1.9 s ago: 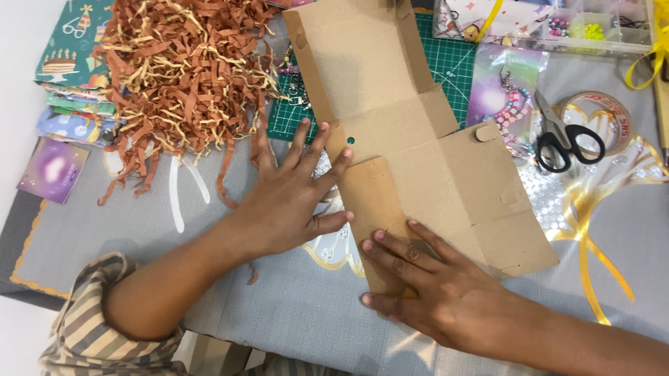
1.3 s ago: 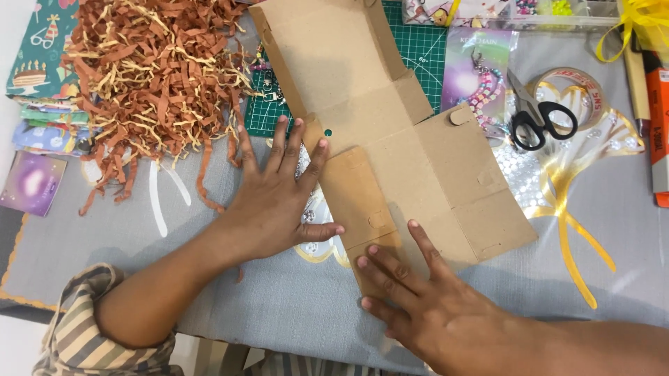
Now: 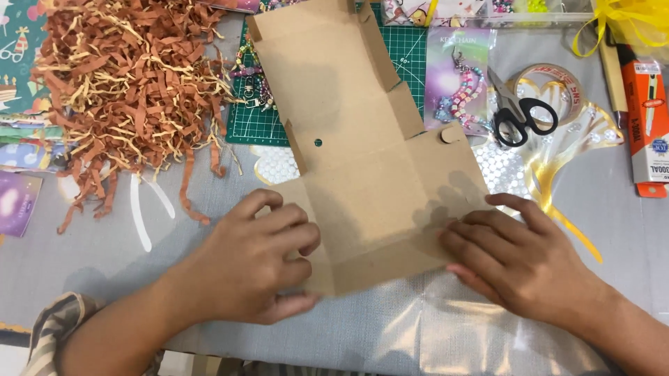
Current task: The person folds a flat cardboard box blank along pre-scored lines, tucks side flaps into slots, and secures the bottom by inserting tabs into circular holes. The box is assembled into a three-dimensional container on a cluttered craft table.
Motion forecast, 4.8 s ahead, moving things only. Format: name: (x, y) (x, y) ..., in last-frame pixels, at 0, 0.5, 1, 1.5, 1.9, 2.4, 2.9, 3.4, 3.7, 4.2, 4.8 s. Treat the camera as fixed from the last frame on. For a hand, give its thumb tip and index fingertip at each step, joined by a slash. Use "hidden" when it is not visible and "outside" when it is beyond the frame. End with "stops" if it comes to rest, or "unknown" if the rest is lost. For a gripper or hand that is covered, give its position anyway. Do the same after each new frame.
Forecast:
brown cardboard box blank: (358, 151) (355, 138) (354, 136) (354, 134) (351, 133) (336, 142) (319, 174) (304, 179) (306, 177) (307, 176) (308, 169)
left hand: (322, 292)/(287, 272) (304, 236)/(313, 202) (344, 290)/(373, 239) (334, 304)/(347, 248) (290, 179)/(309, 165) (277, 236)/(294, 185) (312, 269)/(315, 188) (201, 203)/(216, 185) (211, 208)/(228, 182) (293, 224)/(271, 142) (315, 228)/(281, 146)
right hand: (444, 263)/(444, 233) (456, 209)/(422, 198) (413, 263)/(385, 231) (432, 248)/(407, 222) (461, 193)/(479, 175) (480, 185)/(459, 182) (492, 216)/(433, 197) (415, 300)/(371, 241) (410, 302)/(372, 239) (405, 278)/(370, 239) (350, 276)/(349, 185)

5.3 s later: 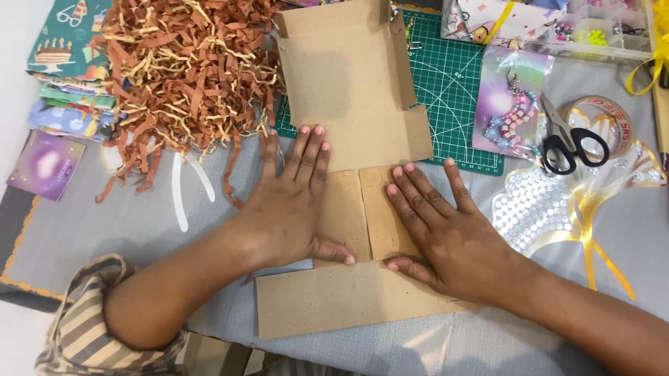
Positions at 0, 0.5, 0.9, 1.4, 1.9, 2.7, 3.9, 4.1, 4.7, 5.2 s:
brown cardboard box blank: (358, 172) (356, 172) (367, 175) (392, 162) (400, 159) (422, 151) (393, 153) (391, 151) (405, 149) (427, 144)
left hand: (356, 261)/(329, 143) (284, 147)/(319, 121) (297, 170)/(306, 164) (341, 200)/(351, 191) (286, 155)/(303, 135) (329, 188)/(333, 150) (379, 203)/(367, 197) (381, 201)/(368, 195) (338, 183)/(333, 170) (364, 182)/(370, 182)
right hand: (384, 266)/(387, 185) (412, 238)/(404, 218) (473, 228)/(469, 234) (518, 140)/(520, 131) (453, 341)/(432, 268) (513, 246)/(511, 241) (480, 236)/(517, 216) (448, 256)/(467, 225) (480, 224)/(497, 222) (494, 229)/(465, 226)

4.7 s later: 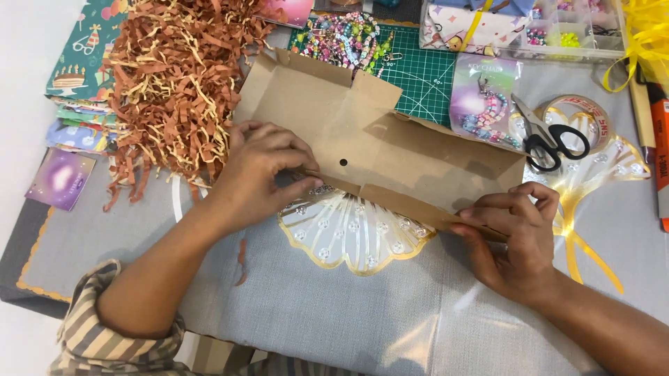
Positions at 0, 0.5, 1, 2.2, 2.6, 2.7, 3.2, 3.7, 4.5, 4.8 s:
brown cardboard box blank: (382, 151) (395, 144) (407, 137) (365, 182) (362, 184) (362, 183) (354, 193) (352, 194) (362, 193) (358, 186)
left hand: (321, 186)/(316, 174) (342, 184)/(348, 183) (348, 202)/(364, 199) (332, 200)/(311, 185) (326, 121)/(311, 89) (317, 131)/(308, 94) (292, 137)/(290, 130) (287, 138)/(293, 130) (329, 136)/(333, 115) (326, 131)/(324, 113)
right hand: (457, 220)/(471, 217) (458, 221)/(433, 220) (479, 225)/(472, 226) (376, 105)/(384, 100) (368, 117)/(372, 105) (367, 119)/(371, 109) (375, 114)/(377, 105) (374, 111)/(372, 103) (361, 128)/(351, 129) (412, 245)/(405, 215)

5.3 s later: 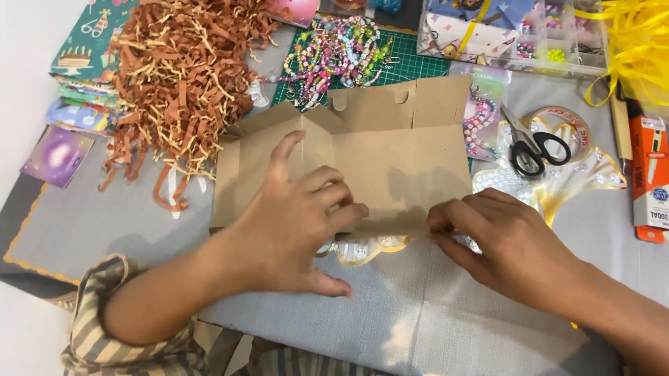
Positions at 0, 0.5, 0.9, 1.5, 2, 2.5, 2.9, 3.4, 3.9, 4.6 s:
brown cardboard box blank: (350, 167) (342, 161) (359, 154) (361, 154) (370, 159) (371, 157) (370, 154) (372, 150) (379, 160) (379, 158)
left hand: (349, 297)/(363, 208) (313, 213)/(301, 213) (356, 216)/(356, 211) (360, 211)/(373, 197) (366, 232)/(379, 218) (372, 220)/(370, 221) (373, 217)/(371, 217) (382, 215)/(377, 213) (383, 228)/(378, 223) (379, 222)/(380, 224)
right hand: (434, 235)/(437, 224) (433, 207)/(424, 196) (428, 209)/(419, 213) (410, 209)/(402, 195) (400, 236)/(401, 235) (399, 240)/(403, 249) (399, 231)/(406, 247) (407, 223)/(412, 243) (399, 253)/(414, 266) (408, 243)/(407, 251)

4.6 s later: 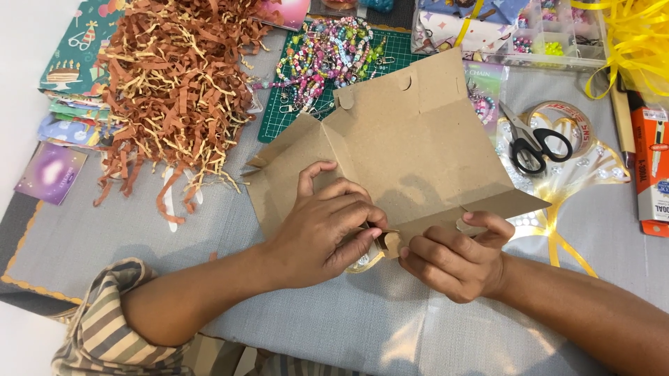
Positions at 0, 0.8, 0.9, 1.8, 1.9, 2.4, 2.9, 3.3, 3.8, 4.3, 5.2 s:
brown cardboard box blank: (376, 162) (371, 156) (371, 156) (377, 162) (378, 161) (351, 148) (349, 139) (346, 131) (343, 135) (330, 143) (319, 151)
left hand: (379, 229)/(380, 230) (390, 247)/(395, 224) (391, 248)/(394, 221) (392, 233)/(385, 233) (387, 226)/(379, 229) (275, 190)/(295, 185) (272, 200)/(298, 194) (289, 190)/(303, 182) (372, 200)/(379, 184) (378, 218)/(375, 217) (372, 225)/(368, 217)
right hand: (409, 248)/(409, 256) (413, 226)/(403, 228) (413, 228)/(400, 227) (397, 243)/(413, 242) (399, 251)/(411, 240) (418, 205)/(445, 190) (412, 199)/(450, 179) (420, 217)/(441, 196) (423, 194)/(441, 185) (394, 227)/(401, 222) (401, 230)/(392, 230)

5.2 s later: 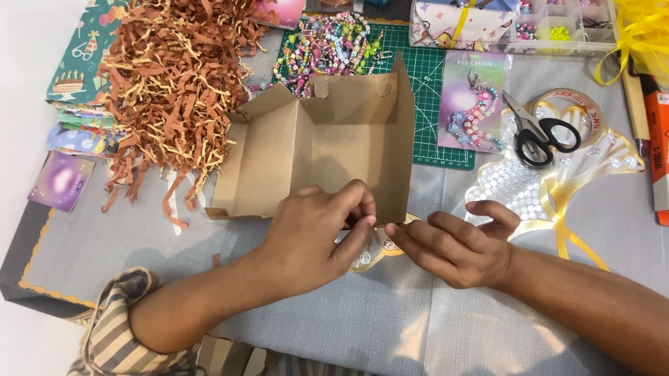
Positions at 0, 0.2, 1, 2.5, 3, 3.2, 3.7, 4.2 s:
brown cardboard box blank: (317, 151) (314, 148) (315, 150) (313, 156) (318, 161) (319, 161) (321, 167) (314, 164)
left hand: (372, 224)/(368, 215) (377, 224)/(384, 218) (364, 214)/(378, 205) (381, 226)/(377, 228) (384, 237)/(378, 239) (383, 236)/(385, 238) (381, 243)/(379, 246) (379, 239)/(382, 238)
right hand: (402, 228)/(393, 228) (401, 229)/(392, 227) (401, 218)/(404, 220) (390, 238)/(407, 246) (403, 259)/(393, 251) (399, 253)/(401, 261) (405, 267)/(412, 279) (395, 264)/(417, 283)

